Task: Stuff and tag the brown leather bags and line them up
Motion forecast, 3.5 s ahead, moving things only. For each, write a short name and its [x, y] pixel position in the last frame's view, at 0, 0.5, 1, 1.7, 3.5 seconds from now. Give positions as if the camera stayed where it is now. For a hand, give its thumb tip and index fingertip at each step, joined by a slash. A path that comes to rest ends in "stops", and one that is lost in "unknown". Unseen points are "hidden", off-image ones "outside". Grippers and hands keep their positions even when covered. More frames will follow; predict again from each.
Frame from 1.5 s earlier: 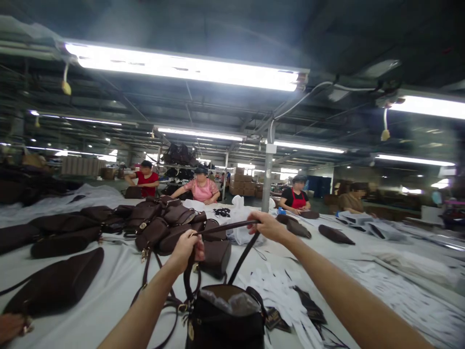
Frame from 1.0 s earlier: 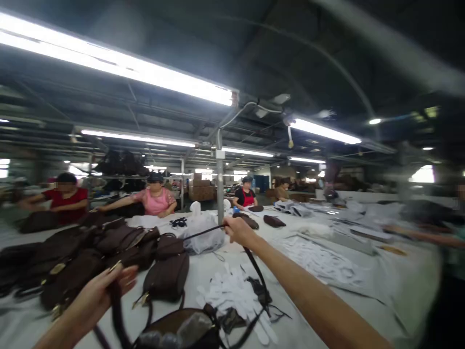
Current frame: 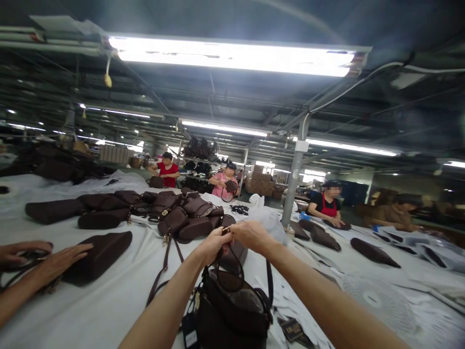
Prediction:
brown leather handbag with long strap and black tag: [231, 315] [231, 309] [236, 319] [227, 320] [272, 342]
left hand: [237, 235]/[233, 236] [210, 221]/[211, 228] [194, 214]/[191, 226] [232, 251]/[232, 234] [250, 267]/[240, 265]
right hand: [233, 234]/[233, 238] [238, 244]/[225, 239] [247, 251]/[242, 251] [236, 239]/[239, 243] [295, 347]/[287, 340]

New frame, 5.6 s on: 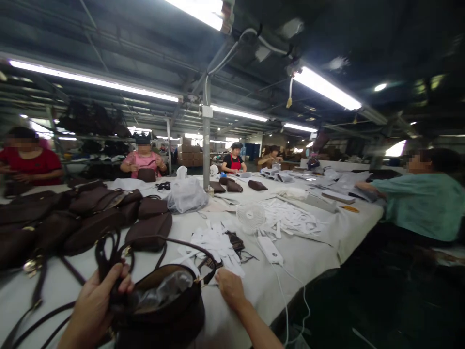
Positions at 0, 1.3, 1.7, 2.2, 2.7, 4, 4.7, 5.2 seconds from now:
brown leather handbag with long strap and black tag: [161, 310] [144, 309] [155, 273] [150, 273] [165, 288] [153, 324] [161, 287] [162, 296]
white paper strap band: [216, 276] [149, 259] [142, 246] [141, 250] [154, 274] [156, 268] [155, 267] [157, 260]
left hand: [130, 262]/[125, 266] [140, 266]/[144, 247] [154, 268]/[158, 236] [139, 256]/[150, 241] [153, 255]/[164, 253] [148, 272]/[161, 251] [150, 269]/[154, 271] [150, 265]/[154, 271]
right hand: [220, 276]/[218, 281] [147, 262]/[151, 270] [144, 253]/[145, 261] [139, 249]/[138, 259] unknown

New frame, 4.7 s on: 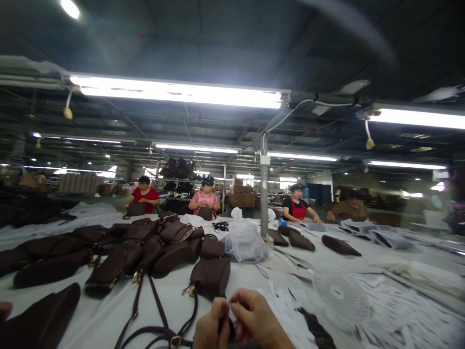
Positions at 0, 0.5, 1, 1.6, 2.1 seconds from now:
brown leather handbag with long strap and black tag: [238, 343] outside outside outside outside
white paper strap band: [232, 314] [234, 305] [233, 286] [226, 271] hidden
left hand: [227, 314]/[229, 319] [229, 308]/[231, 318] [237, 305]/[233, 318] [235, 293]/[234, 300] outside/[240, 345]
right hand: [230, 304]/[227, 308] [237, 279]/[233, 285] [234, 262]/[230, 266] [226, 298]/[229, 282] [242, 313]/[250, 325]

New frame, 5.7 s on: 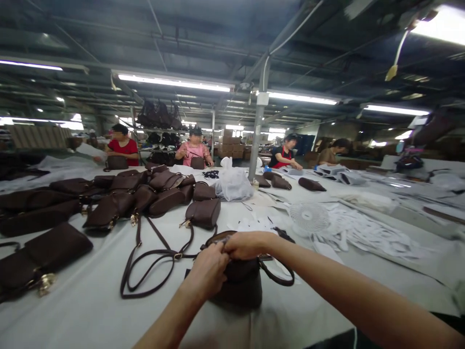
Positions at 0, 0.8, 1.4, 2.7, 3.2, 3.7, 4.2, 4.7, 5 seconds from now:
brown leather handbag with long strap and black tag: [234, 275] [242, 262] [239, 276] [231, 273] [234, 273] [228, 269] [234, 277] [231, 275] [230, 273]
right hand: [232, 256]/[231, 259] [244, 235]/[236, 238] [254, 241]/[259, 245] [252, 269]/[253, 242] [259, 260]/[259, 253] [256, 256]/[256, 244] [248, 272]/[248, 252] [255, 265]/[254, 250] [257, 263]/[264, 246]

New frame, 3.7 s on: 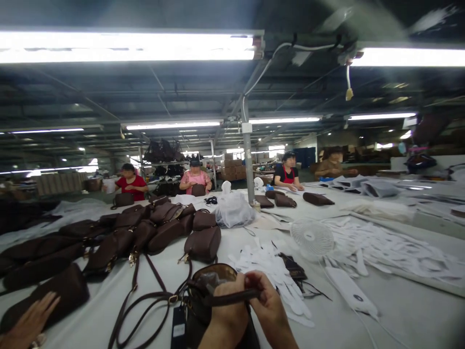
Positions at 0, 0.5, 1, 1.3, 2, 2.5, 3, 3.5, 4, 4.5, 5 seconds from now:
brown leather handbag with long strap and black tag: [218, 310] [224, 320] [222, 317] [222, 315] [219, 316] [221, 334] [242, 327] [264, 322] [262, 320] [252, 320] [260, 305]
left hand: [241, 292]/[245, 287] [242, 293]/[247, 295] [243, 291]/[250, 292] [246, 292]/[249, 293] [237, 291]/[242, 294] [206, 279]/[211, 285] [210, 286]/[224, 279] [226, 309]/[232, 276] [250, 324]/[258, 299] [250, 316]/[254, 291] [254, 313]/[257, 310]
right hand: [246, 291]/[246, 277] [241, 312]/[240, 287] [248, 302]/[247, 284] [251, 299]/[258, 277] [235, 307]/[238, 299] [228, 311]/[235, 318] [259, 311]/[265, 309] [288, 293]/[290, 292] [277, 314]/[271, 294] [259, 307]/[251, 313] [266, 288]/[259, 281]

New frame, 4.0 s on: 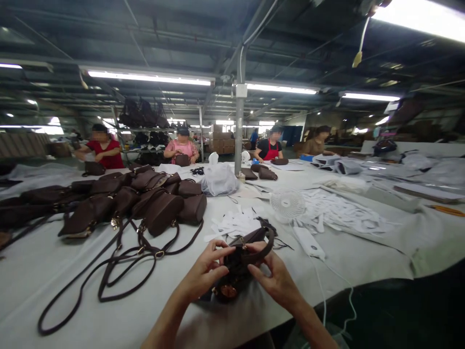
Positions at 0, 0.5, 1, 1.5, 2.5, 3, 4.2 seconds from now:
brown leather handbag with long strap and black tag: [238, 268] [230, 268] [237, 257] [238, 267] [238, 268] [239, 266] [226, 275]
left hand: [228, 271]/[236, 252] [228, 265]/[234, 247] [232, 263]/[234, 261] [234, 267]/[238, 267] [233, 268]/[232, 248] [238, 269]/[233, 254] [214, 267]/[212, 269]
right hand: [252, 263]/[248, 248] [236, 258]/[229, 264] [244, 244]/[238, 239] [246, 247]/[242, 248] [235, 247]/[239, 246] [228, 257]/[230, 256] [225, 253]/[231, 254]

